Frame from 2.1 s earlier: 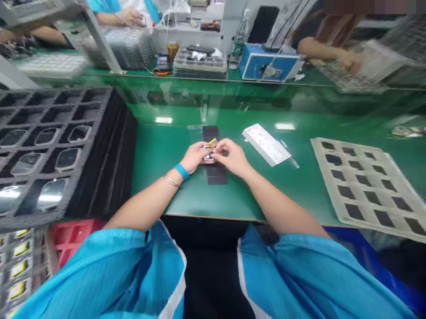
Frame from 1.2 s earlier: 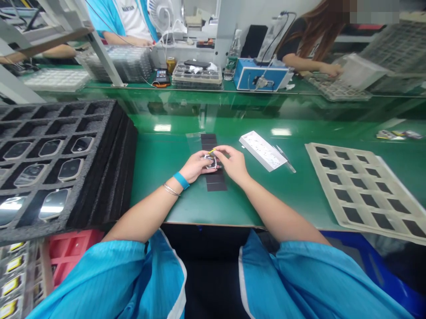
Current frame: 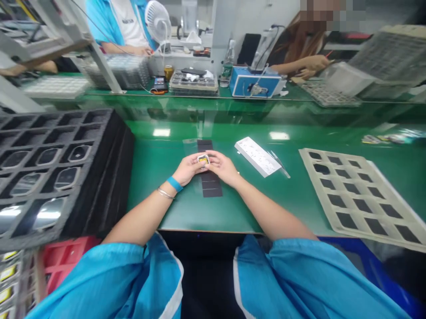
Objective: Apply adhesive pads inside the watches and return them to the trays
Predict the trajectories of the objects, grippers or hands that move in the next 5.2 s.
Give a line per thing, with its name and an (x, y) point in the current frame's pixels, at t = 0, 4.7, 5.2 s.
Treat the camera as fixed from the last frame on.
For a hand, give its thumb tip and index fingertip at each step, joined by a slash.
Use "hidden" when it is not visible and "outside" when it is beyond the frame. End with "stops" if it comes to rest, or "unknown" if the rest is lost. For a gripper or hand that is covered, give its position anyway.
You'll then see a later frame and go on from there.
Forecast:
smartwatch case with yellow battery: hidden (328, 106) (247, 140)
right hand: (205, 166)/(206, 152) (317, 113)/(328, 98) (240, 143)/(246, 132)

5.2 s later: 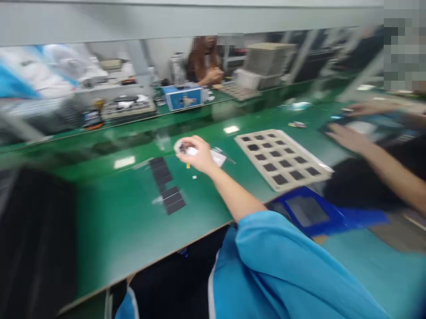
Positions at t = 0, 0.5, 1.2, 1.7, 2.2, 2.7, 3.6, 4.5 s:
smartwatch case with yellow battery: (182, 148) (173, 166) (154, 176) (155, 178) (156, 178) (163, 182) (163, 183) (147, 175)
right hand: (176, 153)/(178, 142) (171, 169)/(170, 159) (159, 178)/(159, 170) (161, 180)/(159, 182) (162, 181)/(160, 182) (165, 181)/(164, 182) (164, 181)/(164, 183) (199, 142)/(198, 143)

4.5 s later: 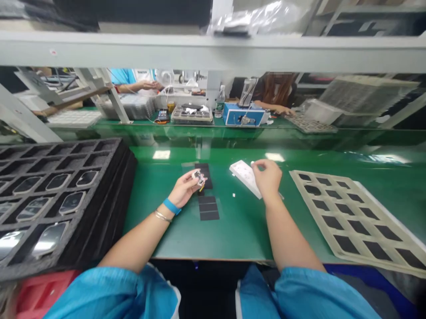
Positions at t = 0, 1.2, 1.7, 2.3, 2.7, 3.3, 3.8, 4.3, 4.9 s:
smartwatch case with yellow battery: (198, 178) (200, 181) (202, 190) (193, 184) (195, 186) (196, 186) (201, 193) stops
left hand: (200, 180)/(199, 172) (201, 182)/(201, 175) (204, 191)/(205, 183) (195, 181)/(194, 179) (197, 183)/(196, 180) (199, 183)/(197, 180) (205, 189)/(204, 185) (203, 188)/(203, 185) (206, 190)/(206, 187)
right hand: (253, 164)/(251, 165) (208, 194)/(208, 190) (203, 181)/(204, 176) (205, 185)/(205, 186) (203, 193)/(203, 193) (206, 188)/(208, 191) (201, 192)/(208, 187) (201, 191)/(206, 189) (205, 186)/(205, 181)

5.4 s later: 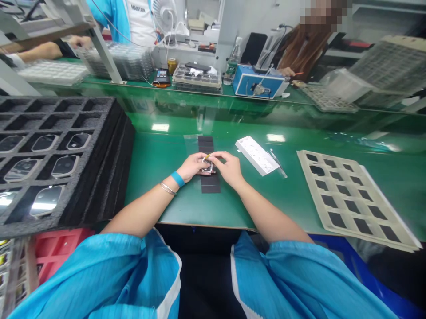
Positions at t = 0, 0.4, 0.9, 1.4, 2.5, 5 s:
left hand: (212, 167)/(211, 160) (204, 160)/(209, 154) (213, 161)/(213, 155) (218, 169)/(218, 164) (216, 167)/(217, 165) (207, 213)/(215, 195)
right hand: (210, 157)/(208, 157) (205, 162)/(202, 161) (206, 164)/(204, 150) (205, 171)/(201, 158) (205, 170)/(201, 156) (229, 156)/(221, 156)

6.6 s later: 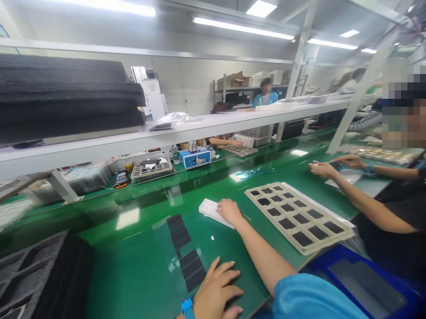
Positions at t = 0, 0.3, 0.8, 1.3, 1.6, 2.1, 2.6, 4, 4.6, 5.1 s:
metal tweezers: (245, 215) (245, 215) (245, 215) (245, 215) (245, 215) (245, 215) (245, 215) (245, 215) (230, 207) hidden
left hand: (239, 302)/(243, 290) (203, 246)/(207, 250) (204, 252)/(209, 254) (199, 244)/(202, 248) (197, 244)/(201, 248) (198, 243)/(201, 247) (199, 244)/(202, 249) (200, 244)/(202, 248) (199, 245)/(202, 247) (201, 250)/(201, 258)
right hand: (218, 209)/(218, 210) (219, 210)/(218, 213) (222, 207)/(221, 214) (221, 208)/(221, 212) (222, 207)/(217, 209) (218, 208)/(215, 209) (214, 211)/(215, 213) (209, 220)/(213, 207) (232, 207)/(234, 204) unknown

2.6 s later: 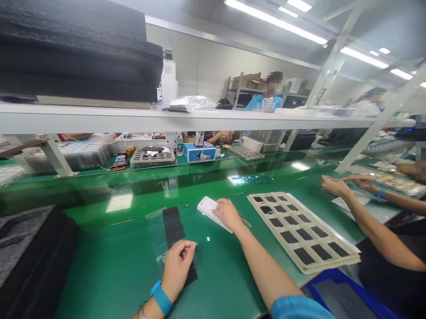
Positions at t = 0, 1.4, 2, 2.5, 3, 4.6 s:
metal tweezers: (242, 218) (242, 218) (233, 209) hidden hidden (231, 201)
left hand: (196, 243)/(197, 248) (196, 243)/(197, 247) (195, 244)/(197, 246) (196, 250)/(196, 258) (198, 250)/(200, 253) (198, 249)/(198, 248)
right hand: (214, 210)/(214, 213) (207, 218)/(213, 206) (233, 208)/(235, 206) unknown

